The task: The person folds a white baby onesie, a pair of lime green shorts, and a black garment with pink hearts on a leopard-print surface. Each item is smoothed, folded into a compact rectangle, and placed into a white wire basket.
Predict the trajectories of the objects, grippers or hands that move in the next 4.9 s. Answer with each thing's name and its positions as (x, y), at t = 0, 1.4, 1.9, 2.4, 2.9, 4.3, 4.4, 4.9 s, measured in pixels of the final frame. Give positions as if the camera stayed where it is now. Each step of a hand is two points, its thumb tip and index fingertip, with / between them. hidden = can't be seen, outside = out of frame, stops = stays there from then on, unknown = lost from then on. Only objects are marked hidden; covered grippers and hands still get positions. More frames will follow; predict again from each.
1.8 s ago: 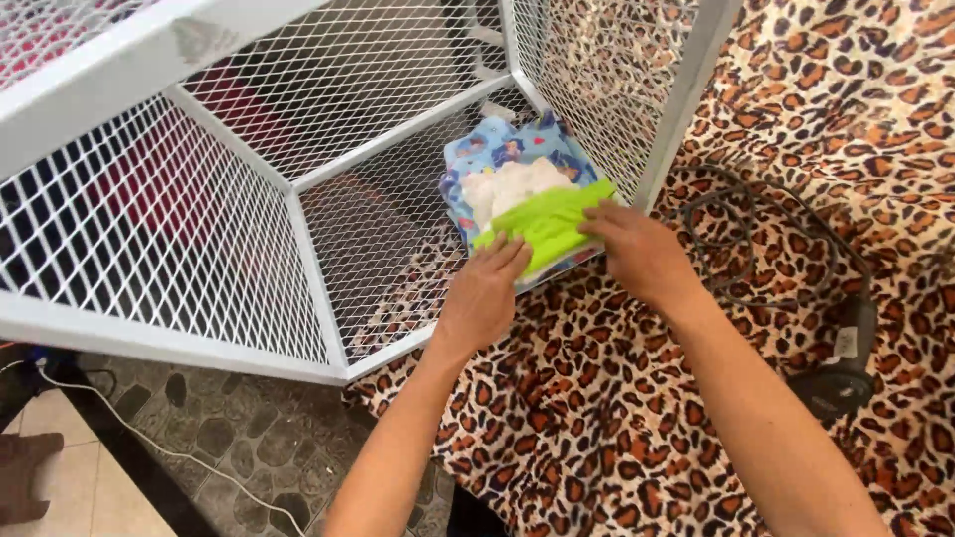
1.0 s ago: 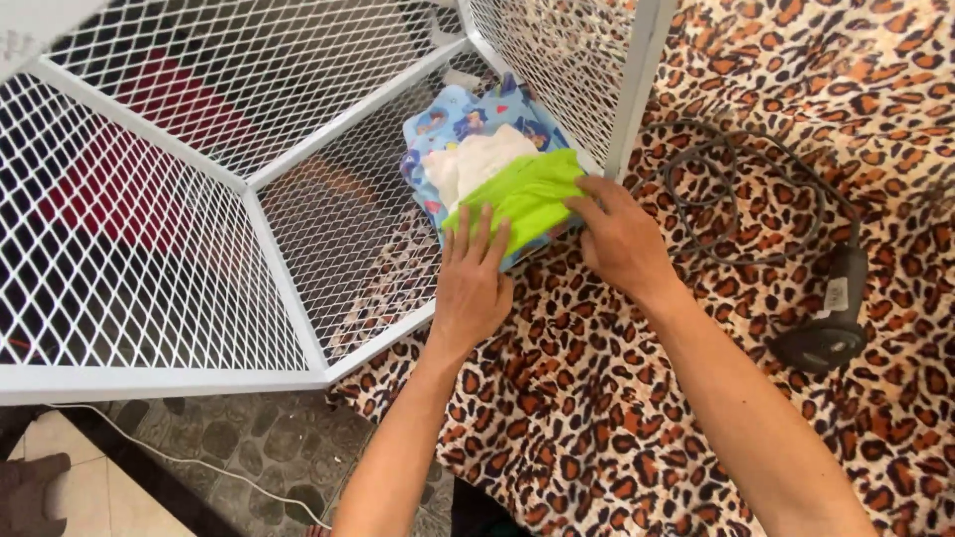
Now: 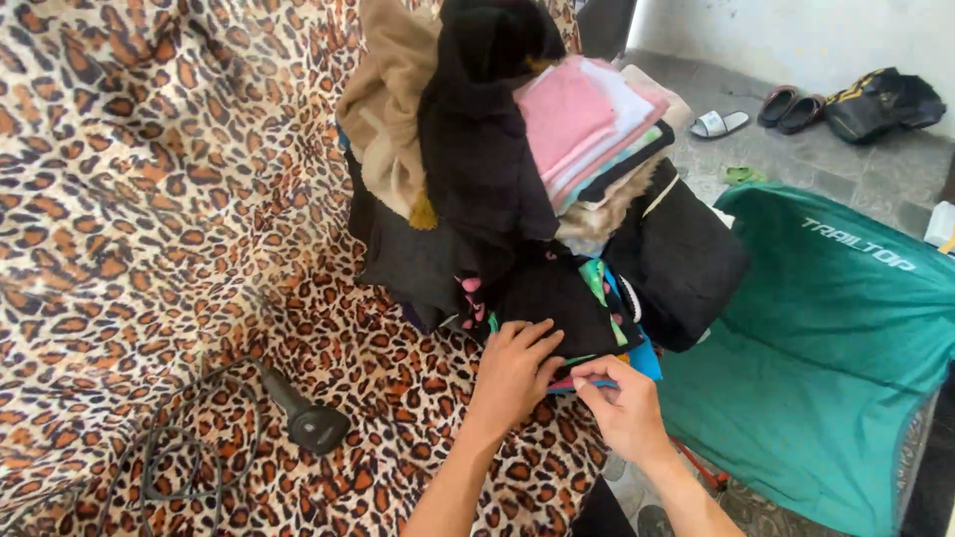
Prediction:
black garment with pink hearts: (555, 310) (588, 347) (585, 349) (590, 357) (590, 356) (578, 352) (577, 352) (596, 356)
left hand: (560, 360)/(560, 331) (508, 356)/(482, 336) (507, 365)/(480, 328) (428, 355)/(400, 323) (575, 381)/(570, 338) (604, 373)/(578, 329) (608, 380)/(596, 329) (612, 367)/(626, 334)
right hand: (578, 379)/(572, 376) (670, 389)/(710, 346) (601, 368)/(622, 353) (756, 370)/(796, 345) (620, 369)/(629, 363) (692, 383)/(721, 357) (693, 382)/(719, 357) (658, 379)/(673, 338)

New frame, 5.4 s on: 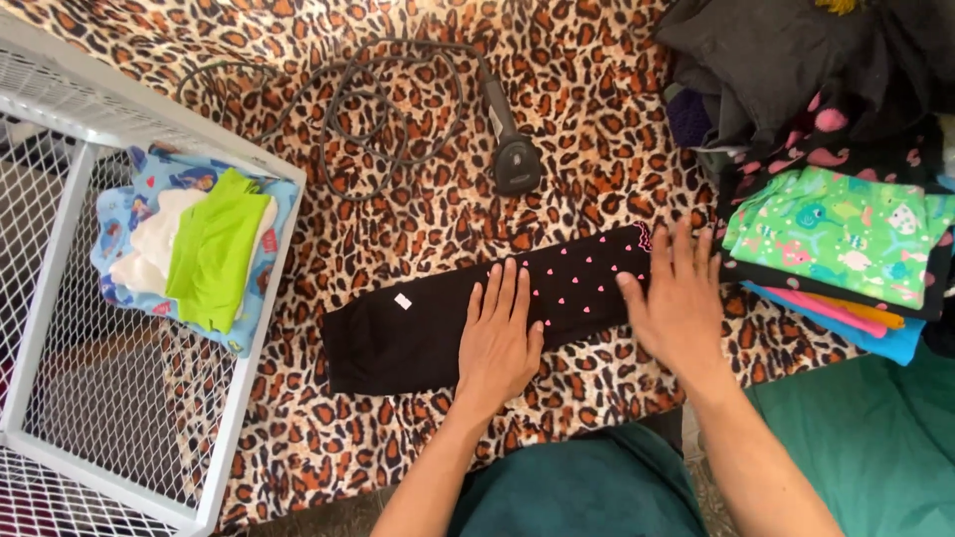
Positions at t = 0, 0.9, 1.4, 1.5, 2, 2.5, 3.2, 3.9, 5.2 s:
black garment with pink hearts: (495, 310) (508, 305) (445, 320) (445, 322) (453, 320) (457, 318) (456, 317) (401, 338) (430, 331)
left hand: (539, 322)/(527, 272) (533, 335)/(529, 289) (480, 308)/(453, 266) (490, 322)/(475, 275) (560, 289)/(544, 233) (507, 303)/(499, 264) (480, 340)/(460, 297) (420, 335)/(390, 309) (412, 356)/(371, 294)
right hand: (619, 278)/(660, 235) (640, 258)/(666, 249) (484, 360)/(494, 305) (501, 352)/(502, 309) (559, 306)/(571, 272) (576, 325)/(565, 284) (539, 307)/(581, 266) (458, 347)/(462, 297) (451, 372)/(487, 308)

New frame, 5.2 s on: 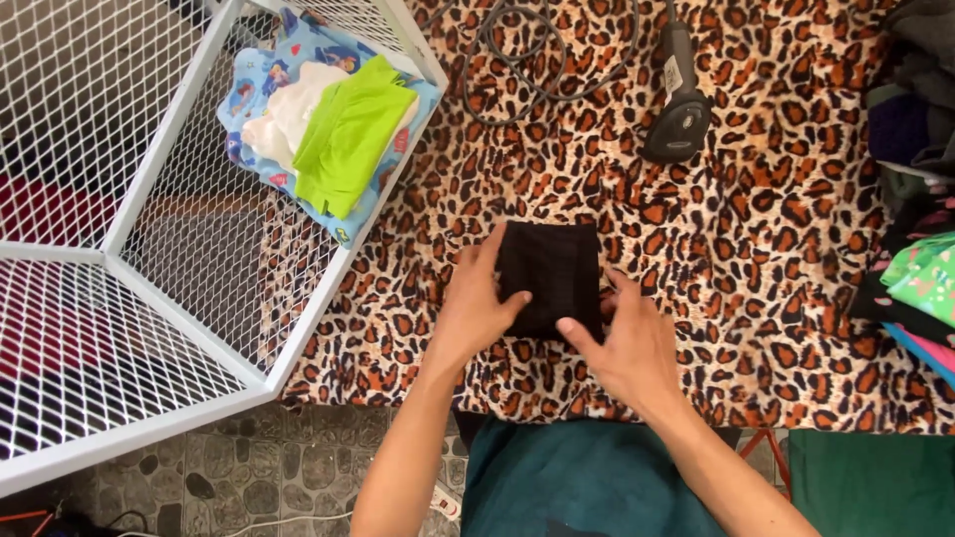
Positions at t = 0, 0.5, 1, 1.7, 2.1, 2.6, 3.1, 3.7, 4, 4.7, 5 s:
black garment with pink hearts: (549, 279) (580, 250) (580, 275) (578, 267) (581, 266) (582, 267) (588, 270) (581, 272) stops
corded barcode scanner: (679, 112) (679, 112) (679, 112) (679, 112) (679, 112) (683, 108) (608, 191) (587, 207) (628, 163) (664, 146) (664, 146)
left hand: (530, 298)/(502, 224) (541, 309)/(522, 299) (551, 303)/(528, 279) (521, 250)/(527, 259) (593, 285)/(601, 253) (594, 291)/(587, 240) (599, 292)/(570, 232) (598, 293)/(569, 234) (596, 296)/(568, 236) (551, 281)/(560, 293) (562, 282)/(564, 294)
right hand: (558, 325)/(608, 273) (641, 258)/(680, 236) (628, 301)/(644, 272) (622, 247)/(637, 242) (584, 292)/(589, 247) (650, 131)/(727, 69) (581, 222)/(600, 158) (553, 255)/(583, 163) (594, 218)/(632, 122) (593, 295)/(601, 287) (602, 293)/(596, 261)

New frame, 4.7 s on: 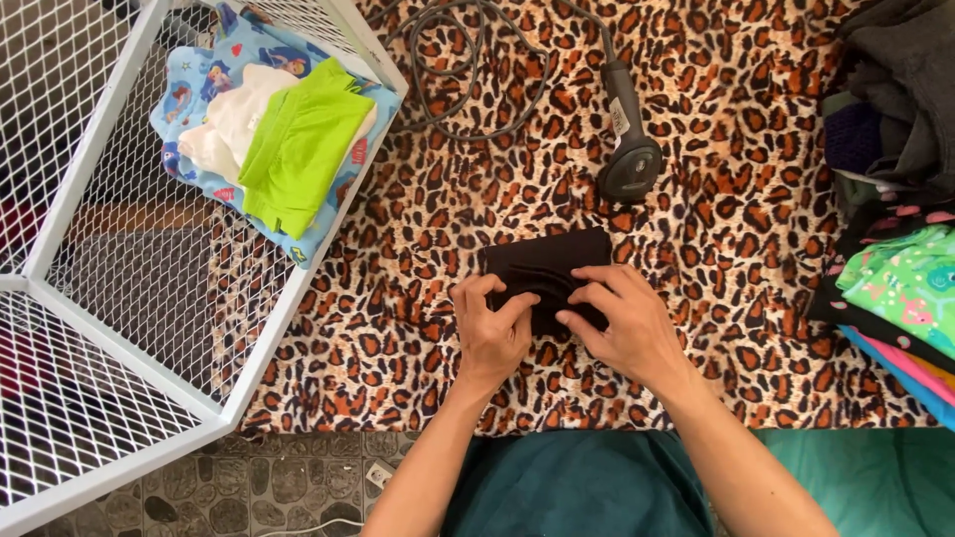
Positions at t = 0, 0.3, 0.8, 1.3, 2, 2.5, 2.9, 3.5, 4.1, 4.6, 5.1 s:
black garment with pink hearts: (548, 279) (550, 282) (552, 284) (552, 281) (549, 281) (557, 284) (555, 307) (557, 327) (561, 328) (558, 287) (552, 283)
left hand: (522, 296)/(531, 308) (533, 299)/(535, 312) (522, 296)/(538, 302) (515, 315)/(525, 301) (513, 310)/(525, 289) (548, 319)/(514, 272) (560, 387)/(569, 363) (569, 331)/(598, 284) (590, 329)/(619, 284) (511, 328)/(533, 261) (517, 266)/(494, 253)
right hand: (564, 310)/(572, 302) (574, 308)/(566, 274) (582, 283)/(567, 254) (600, 282)/(583, 287) (588, 267)/(579, 254) (603, 288)/(621, 209) (571, 408)/(579, 320) (615, 401)/(560, 371) (590, 416)/(566, 380) (576, 313)/(580, 277) (582, 255)/(599, 237)

